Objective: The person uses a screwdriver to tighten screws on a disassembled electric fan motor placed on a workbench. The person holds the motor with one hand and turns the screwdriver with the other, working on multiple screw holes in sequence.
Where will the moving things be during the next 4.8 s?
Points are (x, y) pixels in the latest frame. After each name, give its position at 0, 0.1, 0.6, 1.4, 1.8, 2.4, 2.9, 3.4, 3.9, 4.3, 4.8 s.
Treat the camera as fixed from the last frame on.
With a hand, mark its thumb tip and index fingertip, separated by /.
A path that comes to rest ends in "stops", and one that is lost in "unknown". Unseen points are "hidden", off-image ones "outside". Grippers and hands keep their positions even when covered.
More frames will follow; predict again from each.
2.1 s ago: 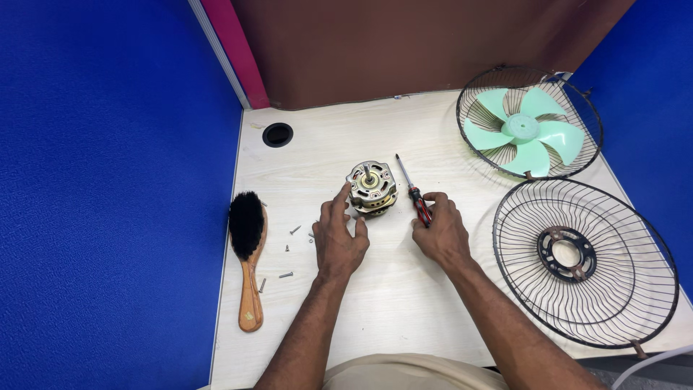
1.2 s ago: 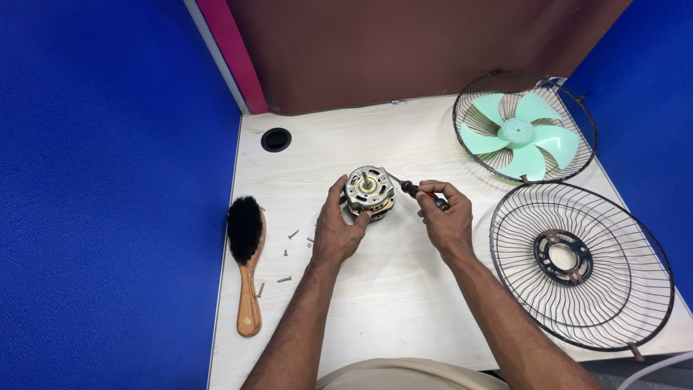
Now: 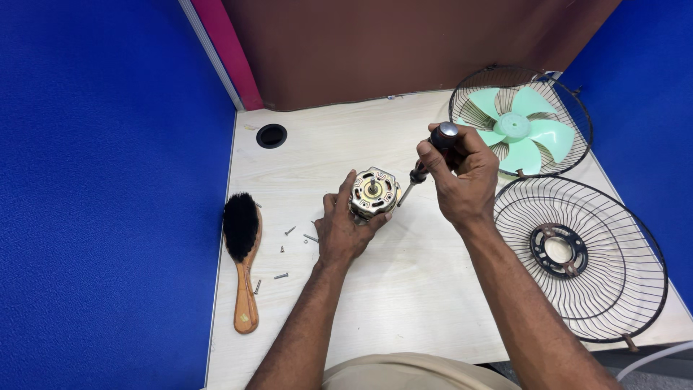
red and black screwdriver: (423, 166) (421, 168) (410, 170) (410, 172) (395, 176) (389, 185) (385, 187) (373, 188) (372, 188) (370, 189) (381, 186)
left hand: (392, 218)/(353, 174) (392, 221)/(351, 171) (393, 225)/(355, 179) (392, 224)/(359, 183) (394, 226)/(364, 179) (376, 225)/(360, 213) (363, 222)/(370, 223) (368, 220)/(371, 225) (368, 220)/(371, 223) (374, 224)/(370, 221) (374, 222)/(369, 218)
right hand: (422, 148)/(430, 135) (420, 149)/(427, 135) (404, 156)/(410, 139) (404, 159)/(410, 144) (394, 166)/(397, 144) (380, 182)/(384, 157) (379, 184)/(379, 161) (364, 190)/(363, 159) (361, 191)/(361, 158) (363, 190)/(356, 165) (385, 185)/(375, 158)

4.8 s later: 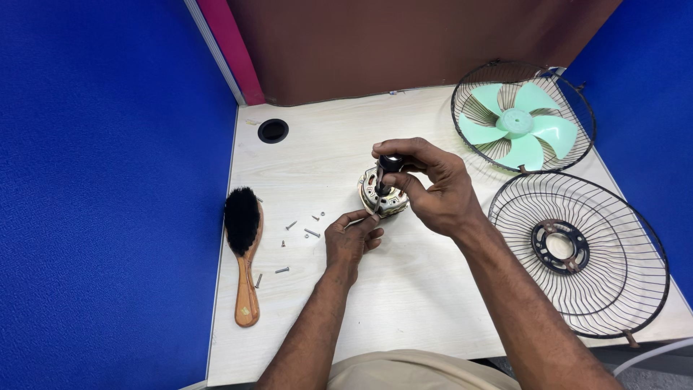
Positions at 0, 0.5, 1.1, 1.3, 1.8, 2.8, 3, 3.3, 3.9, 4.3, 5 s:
right hand: (389, 182)/(379, 155) (393, 182)/(379, 157) (390, 181)/(380, 154) (377, 188)/(371, 162) (386, 181)/(375, 158) (377, 185)/(377, 157) (383, 180)/(373, 159) (374, 185)/(369, 160) (366, 189)/(361, 161) (370, 188)/(363, 157) (379, 181)/(370, 151)

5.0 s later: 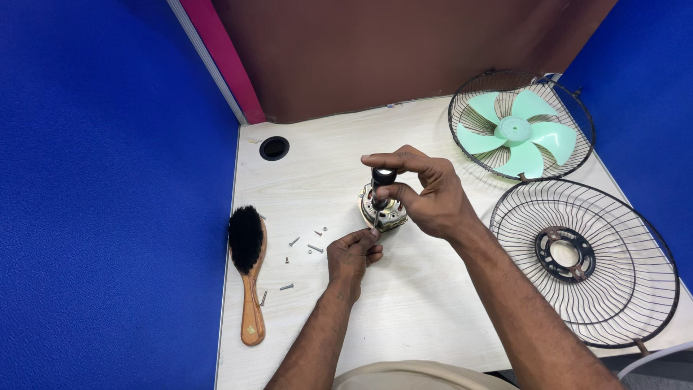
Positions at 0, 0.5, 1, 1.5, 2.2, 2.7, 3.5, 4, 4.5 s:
right hand: (375, 195)/(366, 166) (370, 199)/(365, 167) (370, 198)/(365, 167) (378, 198)/(363, 164) (373, 196)/(366, 171) (371, 199)/(365, 166) (361, 202)/(358, 174) stops

